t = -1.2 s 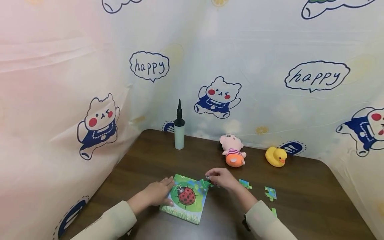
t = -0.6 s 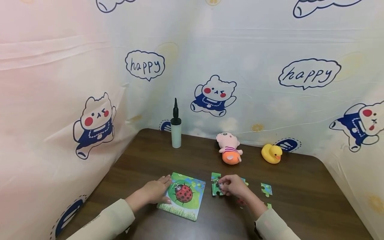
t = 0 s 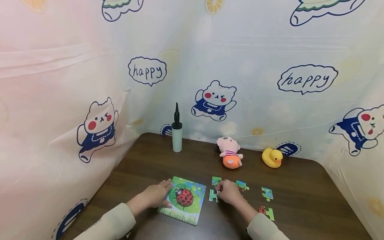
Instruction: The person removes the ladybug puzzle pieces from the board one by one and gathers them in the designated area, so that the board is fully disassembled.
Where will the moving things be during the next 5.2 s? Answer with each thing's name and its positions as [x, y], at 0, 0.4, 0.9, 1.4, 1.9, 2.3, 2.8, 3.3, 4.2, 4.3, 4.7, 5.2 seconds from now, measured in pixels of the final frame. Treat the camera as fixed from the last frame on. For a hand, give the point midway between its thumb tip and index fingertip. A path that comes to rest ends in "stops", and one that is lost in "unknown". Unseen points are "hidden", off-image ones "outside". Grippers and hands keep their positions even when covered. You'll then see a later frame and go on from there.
light green grass corner puzzle piece: [192, 217] [192, 217] [192, 217] [192, 217] [192, 217] [192, 217] [188, 215] [218, 203] [270, 235] [271, 235] [274, 235] [270, 237]
right hand: [212, 194] [209, 194] [182, 211] [182, 215] [180, 212] [180, 210] [181, 205] [212, 198] [265, 231] [267, 232] [269, 231] [251, 212]

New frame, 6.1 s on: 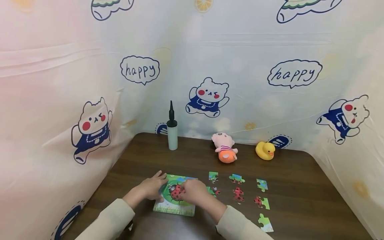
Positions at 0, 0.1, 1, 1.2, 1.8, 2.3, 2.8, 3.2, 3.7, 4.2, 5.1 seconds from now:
grass edge puzzle piece with side tab: [175, 207] [175, 207] [175, 207] [174, 207] [209, 197] [235, 214] stops
right hand: [175, 196] [173, 199] [173, 204] [173, 202] [205, 194] [230, 214] [237, 214] [226, 207] [199, 206] [170, 198] [163, 200]

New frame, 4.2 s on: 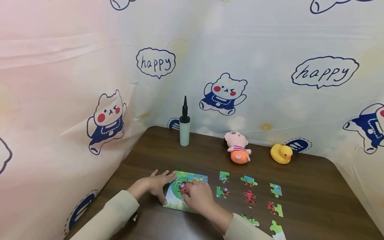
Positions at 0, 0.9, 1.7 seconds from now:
pale blue grass corner puzzle piece: [171, 202] [170, 201] [218, 206]
right hand: [180, 196] [173, 197] [211, 197]

